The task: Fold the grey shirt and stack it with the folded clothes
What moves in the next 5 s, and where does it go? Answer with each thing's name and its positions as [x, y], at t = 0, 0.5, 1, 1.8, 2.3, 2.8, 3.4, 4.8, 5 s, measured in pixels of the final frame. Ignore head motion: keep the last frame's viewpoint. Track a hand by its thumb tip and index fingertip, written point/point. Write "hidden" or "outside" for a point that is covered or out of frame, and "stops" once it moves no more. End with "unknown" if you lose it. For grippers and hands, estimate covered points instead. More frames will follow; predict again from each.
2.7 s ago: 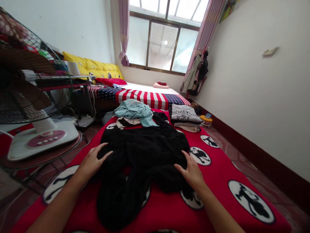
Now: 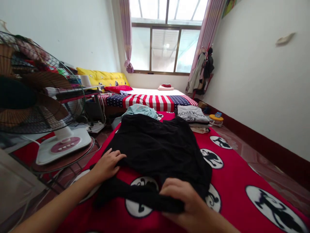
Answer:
black long-sleeved shirt: [155, 150] [152, 145] [152, 148] [153, 149] [150, 156] [152, 160] [151, 154] [152, 163] [152, 161]
left hand: [117, 165]/[127, 158] [109, 169]/[122, 167] unknown

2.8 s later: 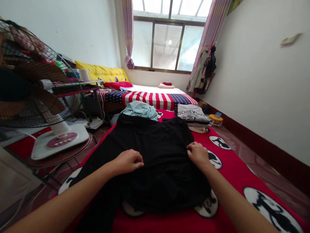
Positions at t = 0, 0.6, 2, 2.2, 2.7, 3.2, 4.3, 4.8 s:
black long-sleeved shirt: [150, 159] [149, 152] [149, 161] [150, 159] [149, 159] [155, 151] [148, 151] [151, 144]
left hand: [143, 163]/[143, 164] [136, 144]/[134, 136] [129, 149]/[127, 139] [115, 166]/[117, 152] [103, 230]/[121, 193] [118, 126]/[128, 130] [83, 188]/[99, 178] [79, 184]/[90, 176]
right hand: [188, 150]/[186, 148] [164, 128]/[165, 125] [163, 149]/[161, 141] [179, 161]/[176, 150] [182, 168]/[179, 156] [190, 162]/[186, 157] [154, 145]/[163, 132] unknown

